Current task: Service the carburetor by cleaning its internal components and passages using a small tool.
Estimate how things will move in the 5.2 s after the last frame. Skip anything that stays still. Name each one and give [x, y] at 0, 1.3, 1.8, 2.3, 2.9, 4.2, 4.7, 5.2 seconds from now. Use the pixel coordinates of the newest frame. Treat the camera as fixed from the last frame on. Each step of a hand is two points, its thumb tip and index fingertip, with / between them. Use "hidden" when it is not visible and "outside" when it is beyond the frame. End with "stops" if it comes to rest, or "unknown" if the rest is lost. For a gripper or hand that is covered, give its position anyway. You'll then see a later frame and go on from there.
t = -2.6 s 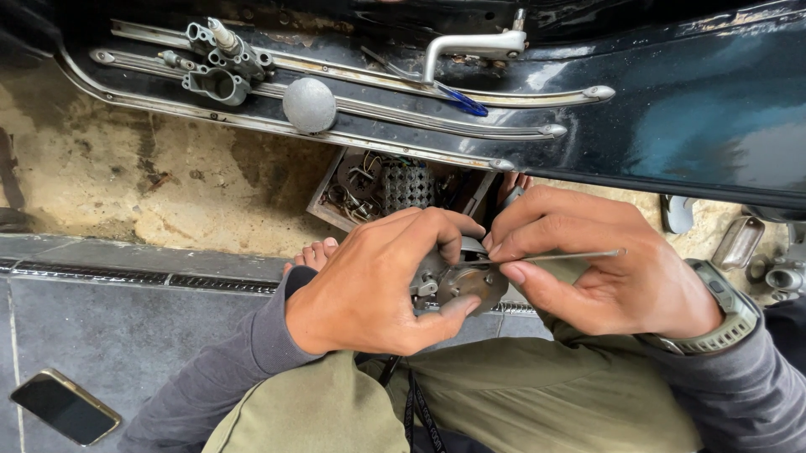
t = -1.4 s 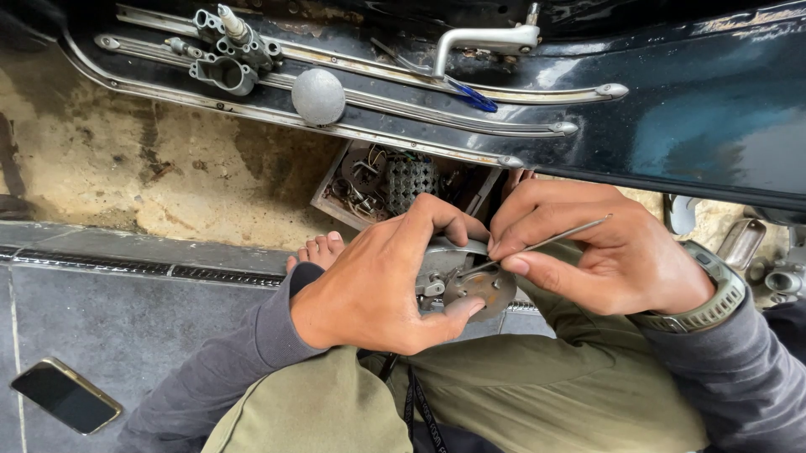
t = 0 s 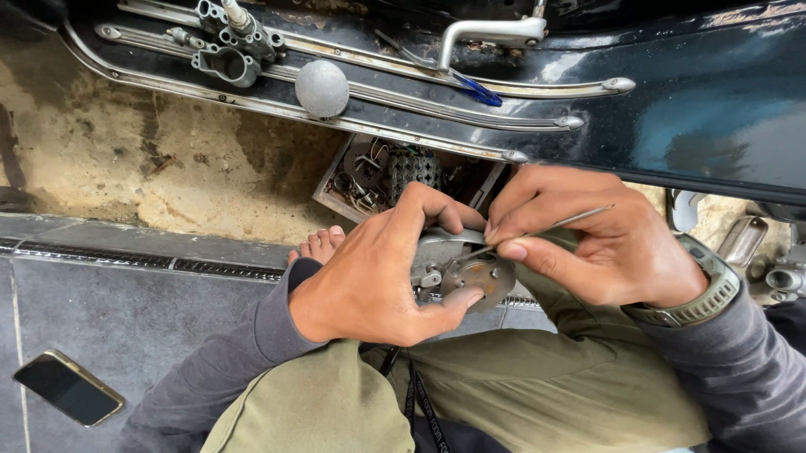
gray metal housing with round rusty disc: [462, 267] [456, 263] [455, 251] [456, 208] [458, 199] [457, 220] [459, 226] [462, 218]
thin metal pick tool: [535, 233] [528, 232] [532, 217] [547, 188] [556, 165] [556, 192] [554, 191] [556, 179]
left hand: [473, 296]/[451, 227] [471, 292]/[450, 225] [469, 278]/[444, 210] [470, 239]/[445, 149] [457, 207]/[458, 159] [449, 232]/[451, 165] [457, 246]/[453, 172] [468, 257]/[452, 173]
right hand: [506, 249]/[491, 245] [503, 247]/[485, 242] [504, 231]/[490, 226] [517, 193]/[505, 199] [532, 168]/[518, 169] [533, 198]/[513, 194] [523, 196]/[509, 197] [529, 188]/[511, 182]

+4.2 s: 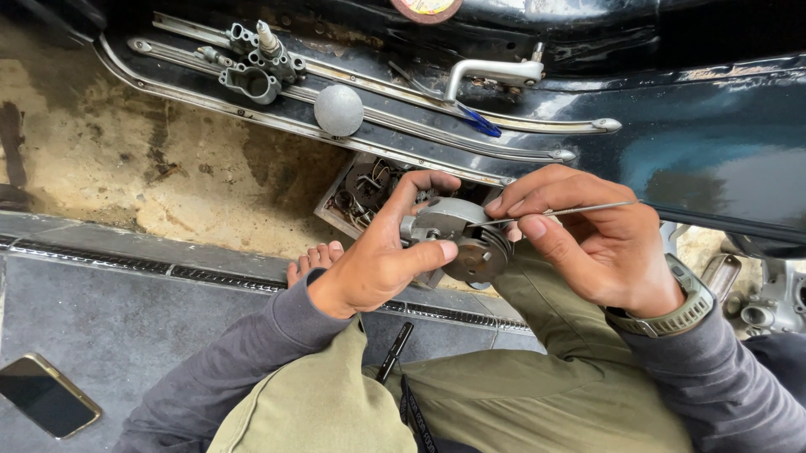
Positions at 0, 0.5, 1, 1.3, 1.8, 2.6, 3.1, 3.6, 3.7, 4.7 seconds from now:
gray metal housing with round rusty disc: [460, 237] [463, 242] [466, 234] [470, 230] [469, 219] [457, 224] [455, 226] [452, 227] [451, 230] [450, 236]
thin metal pick tool: [552, 214] [550, 213] [552, 202] [560, 195] [567, 190] [553, 205] [546, 219] [544, 221] [538, 226] [533, 230]
left hand: [452, 247]/[456, 187] [460, 260]/[459, 193] [470, 270]/[458, 193] [477, 278]/[451, 188] [473, 266]/[456, 162] [453, 263]/[453, 160] [454, 268]/[456, 165] [453, 269]/[454, 168] [452, 269]/[454, 171] [448, 275]/[456, 181]
right hand: [532, 217]/[513, 214] [523, 216]/[510, 216] [528, 209]/[511, 203] [535, 200]/[523, 195] [541, 195]/[530, 190] [525, 207]/[510, 202] [521, 219]/[505, 211] [518, 220]/[503, 212] [517, 224]/[501, 214] [508, 234]/[493, 222]

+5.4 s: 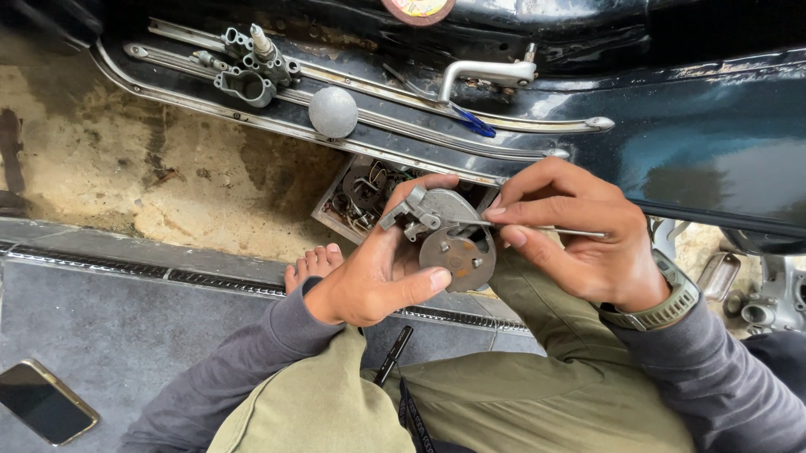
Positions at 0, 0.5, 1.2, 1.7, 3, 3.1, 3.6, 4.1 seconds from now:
gray metal housing with round rusty disc: [446, 237] [447, 239] [446, 235] [447, 231] [443, 230] [441, 231] [443, 226] [440, 218]
left hand: [443, 275]/[453, 184] [445, 277]/[456, 184] [444, 271]/[453, 180] [446, 267]/[454, 178] [443, 265]/[449, 175] [442, 265]/[447, 175] [438, 259]/[449, 174] [436, 256]/[450, 170]
right hand: [507, 230]/[488, 215] [511, 228]/[493, 216] [511, 230]/[493, 221] [516, 224]/[498, 220] [517, 223]/[500, 224] [517, 229]/[498, 229] [505, 221]/[495, 227] [498, 205]/[490, 212]

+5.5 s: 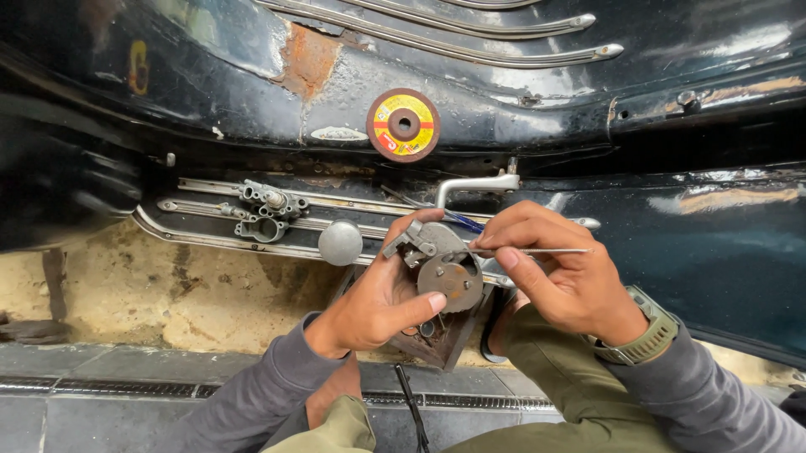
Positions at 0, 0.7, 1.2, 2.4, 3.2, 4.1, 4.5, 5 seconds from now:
gray metal housing with round rusty disc: [440, 264] [435, 261] [435, 264] [432, 256] [439, 249] [450, 238] stops
thin metal pick tool: [529, 250] [526, 252] [525, 257] [510, 247] [526, 246] [540, 248] [535, 252] [531, 254]
left hand: [451, 316]/[451, 226] [438, 299]/[435, 209] [435, 300]/[430, 213] [432, 284]/[427, 207] [438, 280]/[435, 202] [448, 275]/[437, 198] [445, 278]/[439, 195] [444, 281]/[437, 199]
right hand: [502, 248]/[484, 249] [500, 251]/[480, 252] [495, 255]/[477, 253] [491, 247]/[470, 241] [503, 247]/[482, 236] [515, 241]/[504, 236] [508, 250]/[506, 242] [506, 251]/[505, 246]

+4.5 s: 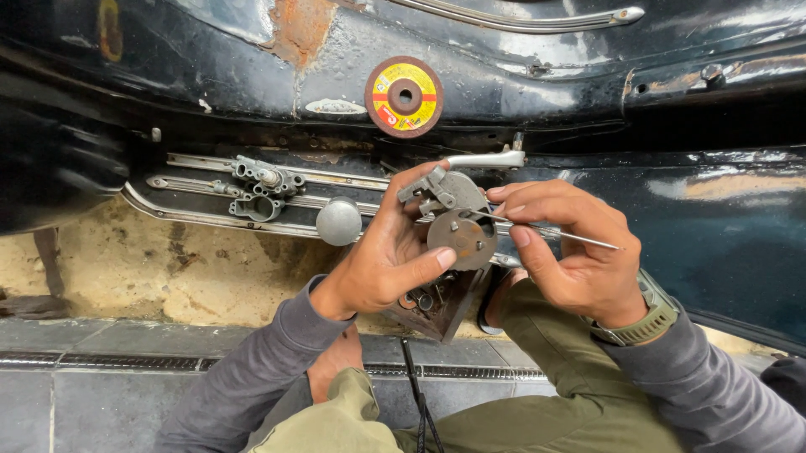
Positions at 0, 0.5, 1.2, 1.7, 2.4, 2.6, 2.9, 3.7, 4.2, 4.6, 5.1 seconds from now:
gray metal housing with round rusty disc: [453, 218] [452, 221] [450, 223] [451, 223] [450, 225] [451, 225] [450, 225] [448, 230] [451, 240] [450, 245] [458, 282]
thin metal pick tool: [545, 230] [542, 233] [542, 232] [539, 237] [541, 236] [533, 241] [529, 242] [536, 241] [538, 250] [536, 262] [556, 269]
left hand: [448, 257]/[442, 167] [446, 260]/[440, 171] [447, 260]/[439, 170] [446, 262]/[439, 170] [447, 262]/[442, 171] [446, 261]/[439, 172] [444, 262]/[439, 171] [444, 267]/[434, 180] [447, 280]/[431, 189] [446, 285]/[425, 196] [448, 313]/[444, 201]
right hand: [517, 228]/[515, 220] [514, 229]/[514, 224] [516, 226]/[512, 219] [510, 232]/[512, 223] [515, 228]/[512, 222] [509, 234]/[504, 225] [505, 238]/[499, 228] [506, 234]/[504, 226] [512, 242]/[508, 235] [513, 262]/[504, 252] [532, 269]/[521, 257]

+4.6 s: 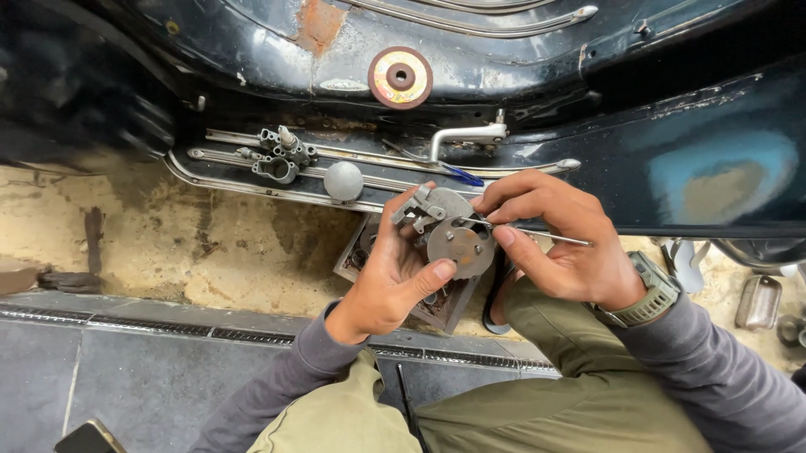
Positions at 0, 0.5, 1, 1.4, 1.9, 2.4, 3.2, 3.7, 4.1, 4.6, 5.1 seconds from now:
gray metal housing with round rusty disc: [450, 230] [456, 257] [455, 262] [449, 260] [444, 260] [441, 263] stops
thin metal pick tool: [523, 230] [541, 237] [541, 240] [540, 248] [532, 257] [533, 256] [527, 260] [524, 267] [520, 266] [516, 263] [515, 257]
left hand: [446, 265]/[428, 189] [447, 282]/[444, 189] [445, 275]/[456, 202] [447, 266]/[453, 201] [442, 265]/[455, 203] [438, 267]/[455, 209] [433, 265]/[457, 224] [434, 266]/[452, 224] [433, 267]/[450, 219] [430, 264]/[446, 220] [429, 264]/[432, 240]
right hand: [502, 229]/[495, 225] [520, 238]/[511, 230] [520, 240]/[512, 238] [519, 249]/[515, 254] [513, 257]/[517, 264] [512, 256]/[514, 263] [505, 259]/[507, 263] [505, 269]/[519, 275] [498, 267]/[510, 273] [495, 264]/[512, 271] [494, 256]/[506, 265]

